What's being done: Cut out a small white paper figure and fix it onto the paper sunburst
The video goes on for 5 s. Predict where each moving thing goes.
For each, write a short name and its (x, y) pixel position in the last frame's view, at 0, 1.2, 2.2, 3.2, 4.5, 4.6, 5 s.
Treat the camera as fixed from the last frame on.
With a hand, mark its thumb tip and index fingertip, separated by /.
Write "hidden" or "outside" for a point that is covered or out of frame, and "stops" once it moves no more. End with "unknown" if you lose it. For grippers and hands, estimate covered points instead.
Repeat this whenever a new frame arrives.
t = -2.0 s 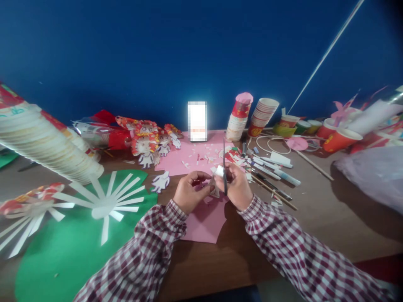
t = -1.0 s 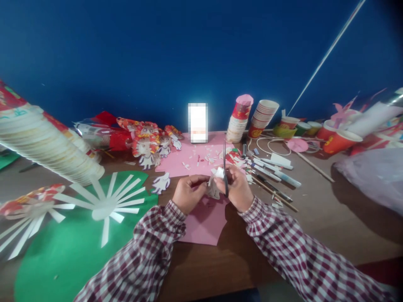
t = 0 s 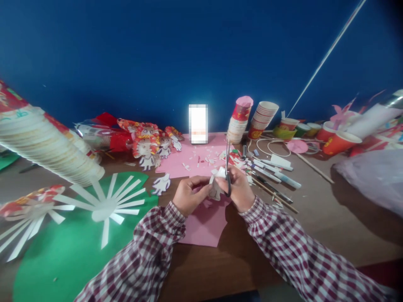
left hand: (213, 187)/(215, 179) (210, 182)/(209, 182) (212, 186)/(211, 185) (206, 186)/(210, 186) (207, 180)/(207, 185) (207, 180)/(208, 185) (209, 183)/(208, 189)

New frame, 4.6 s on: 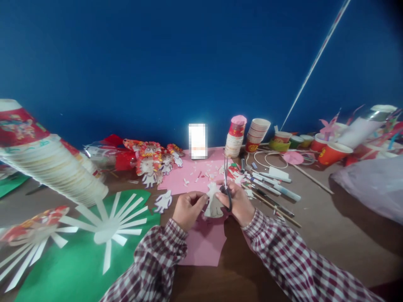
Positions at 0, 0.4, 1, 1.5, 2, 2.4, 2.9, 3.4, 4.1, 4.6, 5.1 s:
black-handled scissors: (227, 187) (225, 189) (223, 191) (222, 192) (223, 191) (223, 191) (225, 189) (223, 190) (221, 191) (220, 194) (219, 196)
left hand: (208, 196)/(209, 201) (210, 199)/(210, 204) (207, 198)/(206, 204) (209, 198)/(207, 202) (209, 201)/(207, 201) (208, 197)/(206, 201) (200, 189)/(200, 194) (208, 195)/(206, 200) stops
right hand: (217, 195)/(217, 184) (215, 198)/(215, 185) (215, 199)/(215, 184) (214, 200)/(214, 184) (214, 200)/(214, 184) (214, 199)/(215, 184) (215, 197)/(216, 183) (213, 199)/(215, 184) (212, 202)/(214, 183) stops

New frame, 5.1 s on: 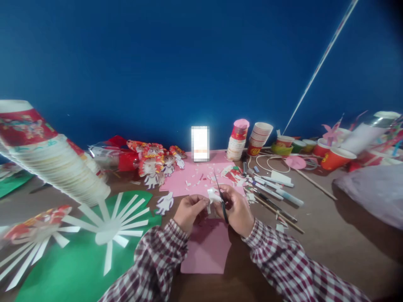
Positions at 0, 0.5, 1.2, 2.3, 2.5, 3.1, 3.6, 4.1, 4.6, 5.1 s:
black-handled scissors: (222, 199) (224, 193) (223, 194) (225, 192) (224, 194) (232, 195) (242, 196) (219, 209) (220, 206) (219, 202)
small white paper figure: (213, 204) (215, 203) (214, 204) (215, 203) (215, 204) (220, 204) (226, 203) (204, 218) (199, 209) (198, 203)
left hand: (209, 198)/(208, 205) (210, 198)/(211, 204) (209, 198)/(210, 203) (211, 200)/(211, 204) (209, 197)/(210, 201) (206, 200)/(205, 208) (175, 207)/(178, 200) (196, 219)/(200, 215) (194, 213)/(196, 210) (196, 214)/(194, 206)

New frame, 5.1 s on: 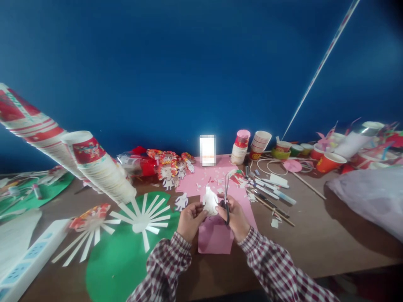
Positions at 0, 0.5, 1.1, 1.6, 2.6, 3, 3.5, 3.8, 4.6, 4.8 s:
black-handled scissors: (226, 202) (224, 202) (222, 209) (225, 208) (221, 191) (219, 200) (212, 206) (213, 204) stops
small white paper figure: (210, 202) (209, 203) (207, 212) (208, 210) (199, 186) (196, 185) (199, 185) (201, 187) stops
left hand: (209, 211)/(206, 204) (205, 207)/(205, 205) (206, 208)/(206, 208) (202, 209)/(200, 207) (202, 185)/(198, 188) (198, 186)/(194, 189) (199, 188)/(197, 189) (203, 188)/(201, 189) stops
right hand: (218, 207)/(219, 196) (216, 207)/(218, 196) (214, 215)/(216, 200) (217, 214)/(218, 200) (215, 195)/(218, 187) (213, 203)/(213, 193) (207, 212)/(206, 203) (207, 211)/(206, 204) stops

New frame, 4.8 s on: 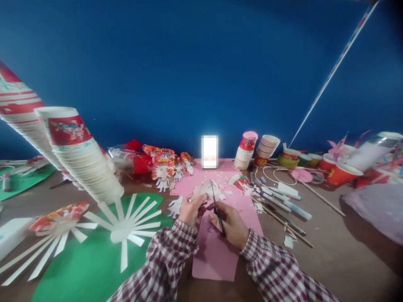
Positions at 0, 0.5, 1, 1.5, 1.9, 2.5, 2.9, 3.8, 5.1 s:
left hand: (207, 193)/(201, 194) (207, 192)/(200, 193) (207, 193)/(202, 194) (207, 192)/(202, 193) (206, 193)/(201, 194) (207, 192)/(202, 193) (206, 192)/(201, 194) (207, 192)/(201, 186) (210, 195)/(203, 191)

